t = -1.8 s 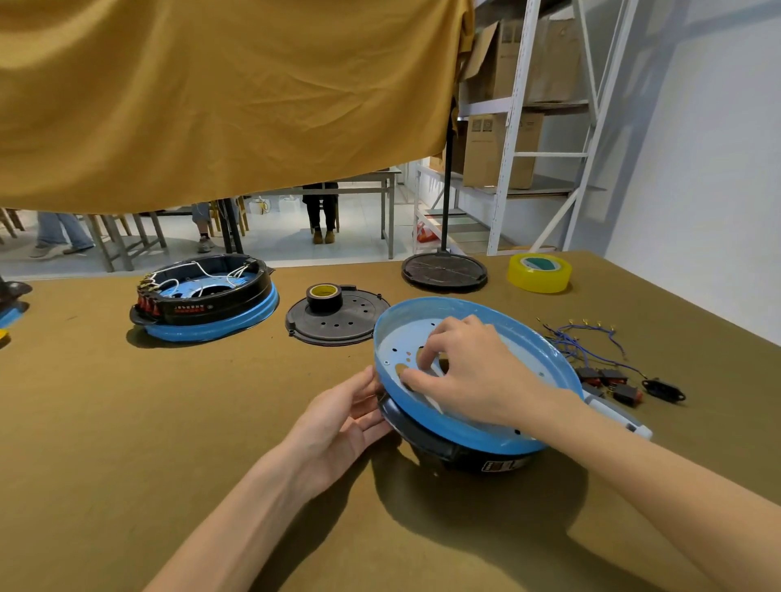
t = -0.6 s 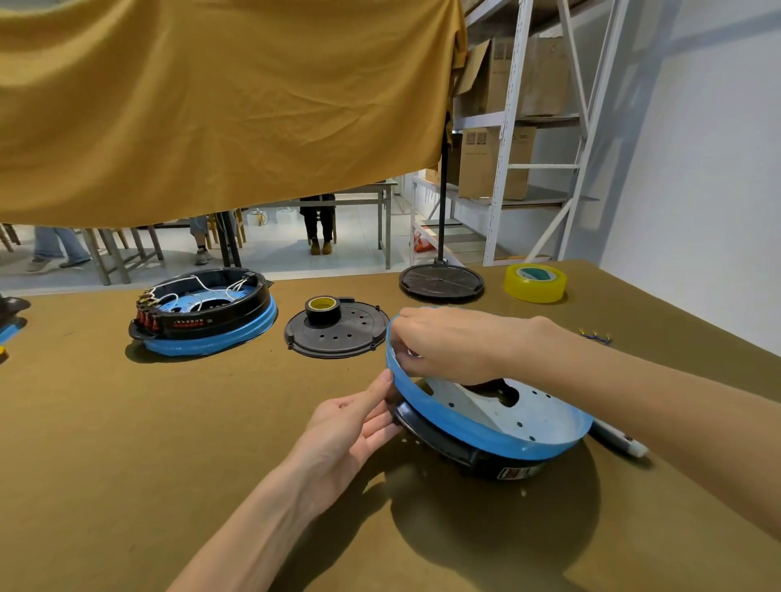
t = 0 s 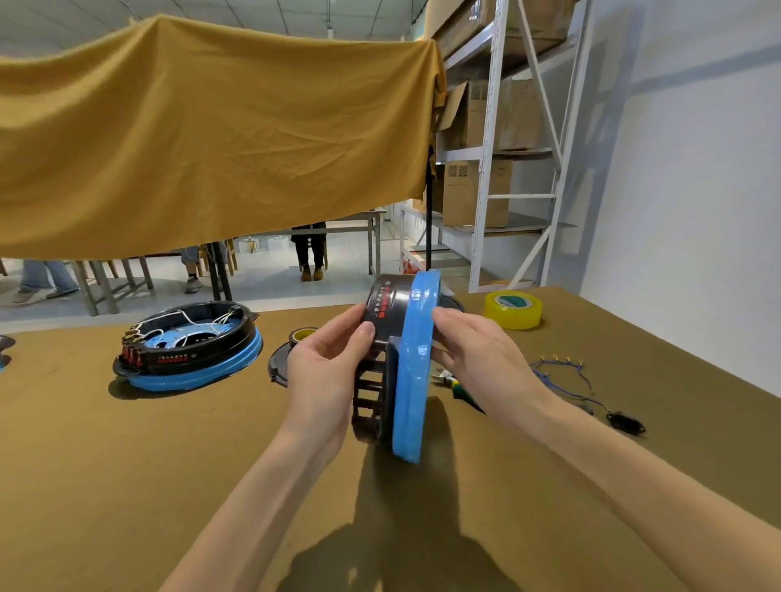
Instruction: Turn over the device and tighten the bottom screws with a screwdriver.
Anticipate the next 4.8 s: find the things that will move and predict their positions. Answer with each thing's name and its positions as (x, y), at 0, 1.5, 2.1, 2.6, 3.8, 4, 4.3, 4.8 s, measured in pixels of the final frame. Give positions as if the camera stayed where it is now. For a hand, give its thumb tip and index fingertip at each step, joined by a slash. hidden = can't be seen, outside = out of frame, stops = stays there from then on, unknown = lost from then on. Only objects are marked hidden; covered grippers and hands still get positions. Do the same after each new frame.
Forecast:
round blue and black appliance base: (400, 364) (373, 363) (382, 422) (418, 428) (522, 381) (528, 387) (529, 388) (434, 366)
grey and white screwdriver: (568, 454) (568, 454) (537, 429) (493, 401) (681, 413) (686, 424) (691, 429) (522, 363)
left hand: (367, 330)/(368, 303) (327, 325)/(331, 309) (286, 394)/(314, 421) (344, 414)/(338, 424) (569, 394)/(551, 320) (572, 399)/(545, 329) (556, 404)/(544, 338) (464, 374)/(401, 311)
right hand: (432, 309)/(402, 316) (525, 388)/(523, 387) (529, 423)/(540, 414) (473, 381)/(482, 389) (587, 372)/(563, 368) (594, 375)/(568, 358) (588, 375)/(564, 359) (440, 290)/(428, 337)

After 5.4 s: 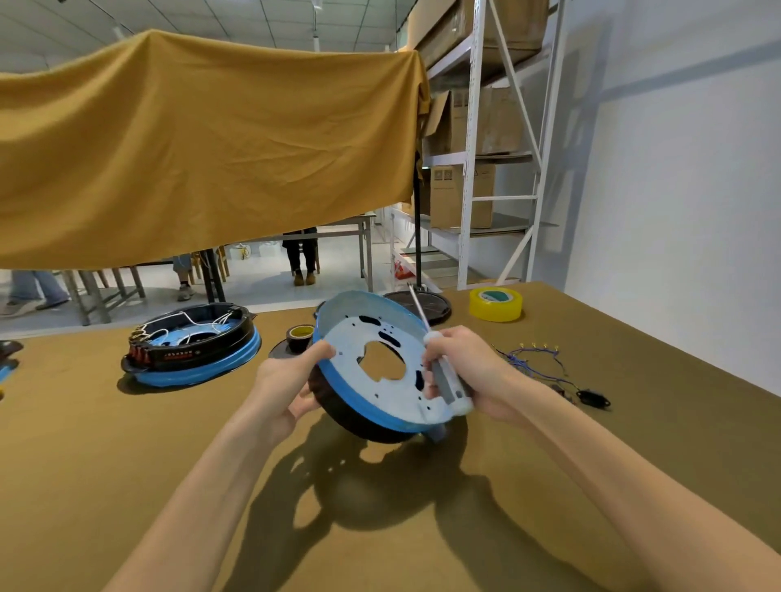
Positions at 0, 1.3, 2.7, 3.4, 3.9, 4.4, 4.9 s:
round blue and black appliance base: (383, 367) (478, 463) (484, 435) stops
grey and white screwdriver: (439, 358) (450, 333) (389, 329) (391, 333) (392, 331) stops
left hand: (337, 355)/(324, 356) (385, 402)/(400, 417) (394, 401)/(395, 436) (393, 408)/(393, 445) stops
right hand: (419, 356)/(420, 349) (445, 316)/(465, 295) (359, 292)/(389, 291) (383, 309)/(375, 304) (365, 308)/(377, 297) (364, 283)/(396, 284) (378, 303)/(386, 298)

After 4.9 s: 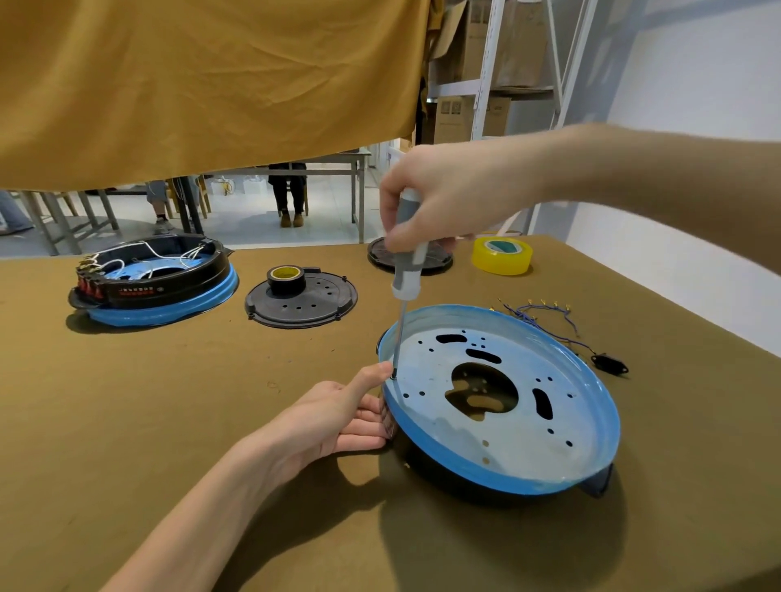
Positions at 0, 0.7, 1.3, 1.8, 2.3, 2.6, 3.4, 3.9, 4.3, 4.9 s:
grey and white screwdriver: (408, 273) (416, 275) (409, 275) (410, 275) (411, 275) (427, 276) (438, 279) (423, 271) (430, 285) (523, 260)
right hand: (383, 237)/(392, 232) (377, 230)/(407, 236) (377, 259)/(385, 240) (361, 230)/(412, 231) (377, 239)/(399, 238) (381, 230)/(432, 214) (391, 237)/(443, 243) (409, 265)/(393, 248) (419, 299)/(404, 270) (524, 254)/(517, 267)

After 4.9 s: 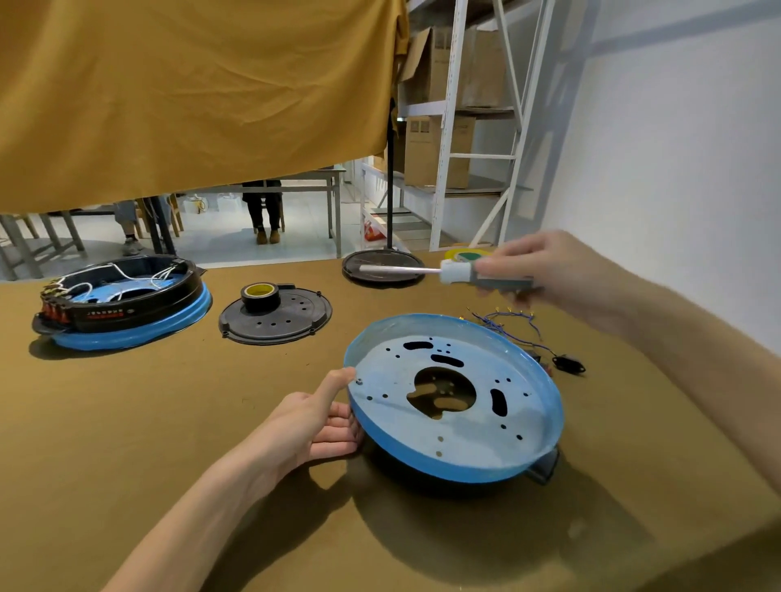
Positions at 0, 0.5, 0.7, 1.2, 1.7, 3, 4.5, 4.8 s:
round blue and black appliance base: (454, 403) (421, 397) (385, 389) (377, 385) (419, 385) (423, 383) (438, 379) (438, 379)
grey and white screwdriver: (470, 272) (550, 354) (533, 369) (519, 376) (530, 407) stops
long silver screw: (359, 381) (359, 381) (359, 381) (359, 381) (359, 381) (310, 350) (336, 337) (336, 338)
left hand: (356, 368)/(359, 412) (323, 357)/(327, 403) (285, 348)/(295, 393) (275, 346)/(291, 390) (314, 353)/(329, 393) (316, 350)/(334, 387) (326, 352)/(345, 366) (324, 352)/(346, 364)
right hand: (477, 266)/(472, 278) (526, 346)/(540, 344) (511, 370)/(528, 366) (505, 371)/(516, 360) (324, 360)/(324, 356) (316, 357)/(318, 354) (340, 348)/(339, 337) (342, 349)/(339, 339)

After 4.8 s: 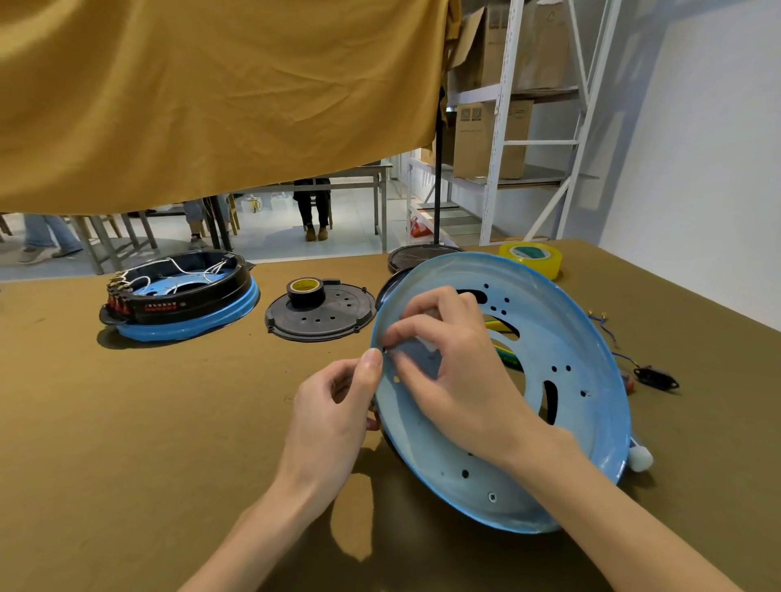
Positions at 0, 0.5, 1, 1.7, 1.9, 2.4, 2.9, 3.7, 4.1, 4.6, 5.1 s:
round blue and black appliance base: (502, 393) (502, 393) (485, 388) (375, 338) (383, 348) (394, 335) (449, 345) (532, 264) (591, 296) (464, 339) (448, 374)
long silver screw: (386, 349) (415, 322) (441, 298) hidden hidden hidden hidden hidden hidden hidden hidden
left hand: (369, 356)/(393, 369) (370, 357)/(392, 369) (363, 351)/(385, 378) (282, 345)/(306, 374) (285, 346)/(313, 370) (305, 346)/(337, 391) (329, 328)/(359, 372) (464, 391)/(470, 385) (515, 351)/(519, 350) (412, 361)/(394, 364) (359, 349)/(357, 355)
right hand: (389, 352)/(385, 340) (384, 349)/(391, 336) (450, 285)/(439, 283) (527, 354)/(526, 355) (538, 351)/(536, 352) (535, 287)/(523, 305) (522, 315)/(508, 331) (602, 290)/(568, 289) (676, 322)/(643, 325) (542, 324)/(526, 325) (524, 368)/(519, 364)

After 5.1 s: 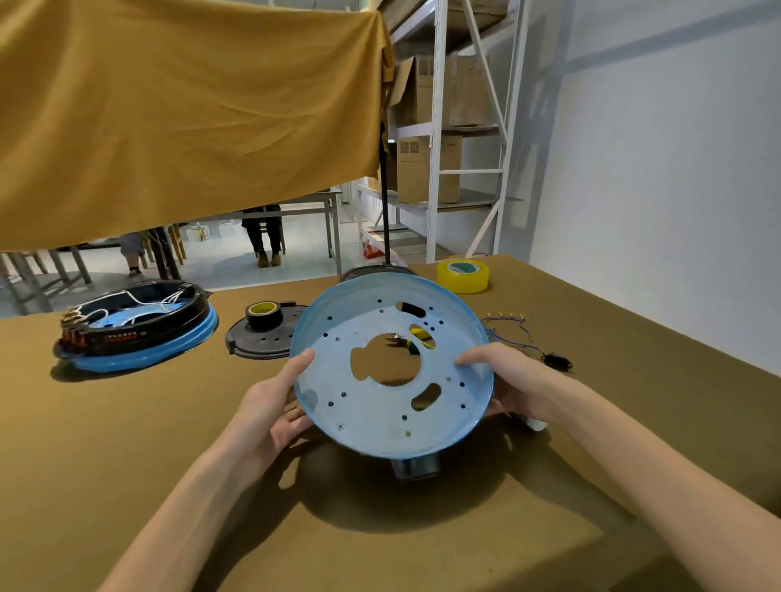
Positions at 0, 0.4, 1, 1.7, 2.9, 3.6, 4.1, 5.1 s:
round blue and black appliance base: (392, 370) (384, 369) (399, 370) (389, 370) (387, 372) (400, 382) (416, 359) (420, 345)
grey and white screwdriver: (532, 421) hidden hidden (518, 337) (430, 331) (410, 365) (443, 345) (535, 319)
left hand: (315, 354)/(315, 362) (315, 367)/(308, 360) (333, 387)/(323, 382) (314, 370)/(313, 373) (318, 375)/(319, 362) (319, 352)/(319, 388) (339, 341)/(344, 324) (454, 349)/(448, 302)
right hand: (451, 360)/(450, 359) (441, 364)/(449, 366) (450, 371)/(452, 365) (520, 339)/(530, 352) (422, 342)/(430, 340) (407, 374)/(414, 368) (438, 342)/(444, 378) (482, 328)/(478, 324)

